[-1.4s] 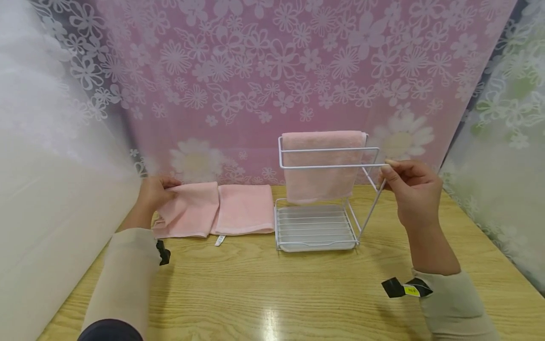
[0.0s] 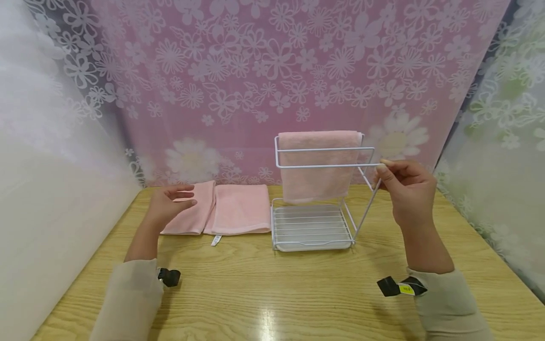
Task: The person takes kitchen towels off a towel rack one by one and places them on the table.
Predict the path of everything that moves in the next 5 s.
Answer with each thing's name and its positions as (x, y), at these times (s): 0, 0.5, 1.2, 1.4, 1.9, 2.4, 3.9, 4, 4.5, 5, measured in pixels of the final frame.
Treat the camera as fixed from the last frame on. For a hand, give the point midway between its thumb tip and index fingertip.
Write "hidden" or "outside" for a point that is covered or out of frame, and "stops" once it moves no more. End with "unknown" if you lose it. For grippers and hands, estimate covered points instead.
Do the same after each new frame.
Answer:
left hand: (202, 195) (210, 192) (229, 182) (235, 178) (251, 170) (267, 156) (297, 137) (298, 136) (310, 134) (314, 135)

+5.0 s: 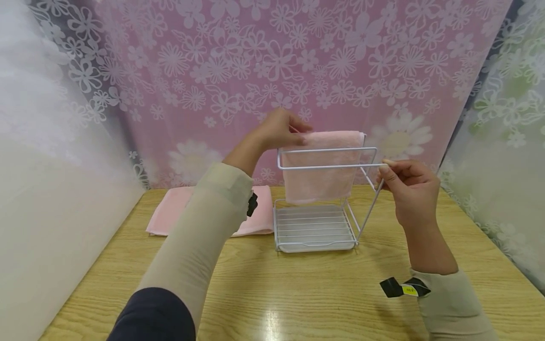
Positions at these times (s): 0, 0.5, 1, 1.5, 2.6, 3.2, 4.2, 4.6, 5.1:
pink folded towel: (321, 167) (321, 167) (319, 165) (314, 158) (323, 149) (324, 152) (311, 161) (304, 169) (289, 178)
left hand: (316, 136) (322, 139) (321, 136) (318, 129) (321, 138) (308, 152) (286, 168) (269, 174) (252, 185)

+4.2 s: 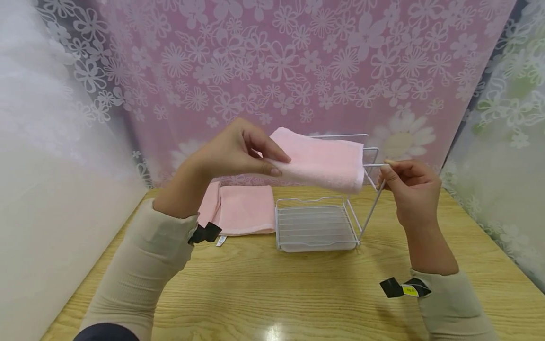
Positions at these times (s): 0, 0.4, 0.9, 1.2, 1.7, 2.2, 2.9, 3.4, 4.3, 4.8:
pink folded towel: (313, 161) (306, 168) (291, 178) (281, 183) (237, 246) (238, 240) (243, 256) (220, 269) (207, 278) (193, 277)
left hand: (288, 167) (271, 173) (254, 185) (247, 191) (246, 204) (240, 211) (238, 219) (208, 232) (192, 250) (176, 258)

